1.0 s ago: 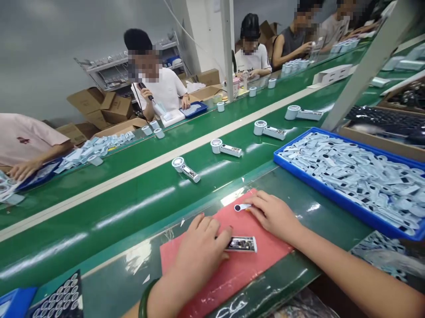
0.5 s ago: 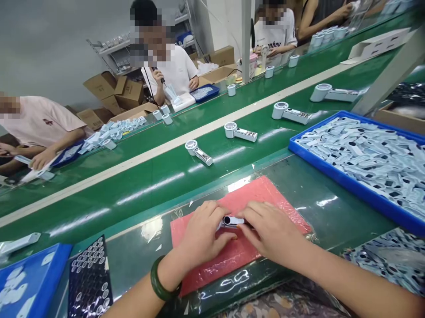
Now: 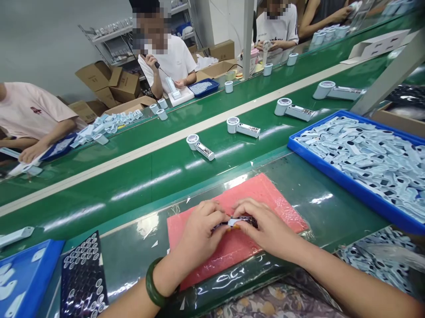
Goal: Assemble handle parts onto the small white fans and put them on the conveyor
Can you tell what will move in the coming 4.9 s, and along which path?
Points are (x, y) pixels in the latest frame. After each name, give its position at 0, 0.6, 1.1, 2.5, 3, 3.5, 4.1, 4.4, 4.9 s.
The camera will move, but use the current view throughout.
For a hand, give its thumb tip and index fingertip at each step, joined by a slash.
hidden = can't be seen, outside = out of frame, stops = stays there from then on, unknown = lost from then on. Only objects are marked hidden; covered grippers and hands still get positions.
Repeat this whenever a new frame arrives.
small white fan: (229, 224) (230, 236) (213, 218) (194, 149) stops
small white fan: (13, 238) (13, 238) hidden hidden hidden hidden (234, 215) (221, 215) (234, 222)
pale blue handle part with black oval: (235, 222) (234, 231) (215, 218) (196, 152) stops
pale blue handle part with black oval: hidden hidden hidden hidden (281, 141) (256, 190) (238, 213) (229, 217) (232, 224)
left hand: (227, 225)/(230, 224) (230, 240)/(236, 231) (207, 212)/(217, 209) unknown
right hand: (239, 221)/(235, 220) (240, 239)/(231, 227) (266, 211)/(257, 192) unknown

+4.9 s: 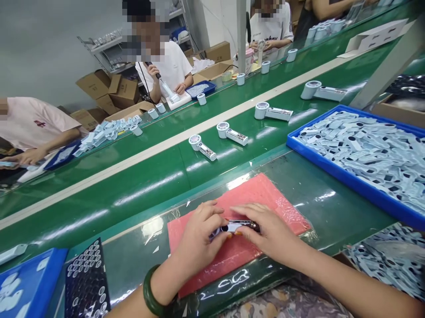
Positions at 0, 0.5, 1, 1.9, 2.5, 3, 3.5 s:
small white fan: (227, 229) (233, 239) (231, 240) (195, 180) (178, 153) stops
pale blue handle part with black oval: (232, 227) (238, 236) (237, 235) (199, 180) (181, 154) stops
pale blue handle part with black oval: hidden hidden hidden hidden hidden (389, 138) (251, 193)
left hand: (227, 231)/(228, 228) (231, 246)/(238, 231) (231, 244)/(238, 232) unknown
right hand: (239, 225)/(230, 212) (242, 242)/(230, 227) (244, 240)/(232, 229) (341, 189)/(325, 174) (370, 152)/(368, 151) (371, 146)/(367, 135) (258, 198)/(251, 190)

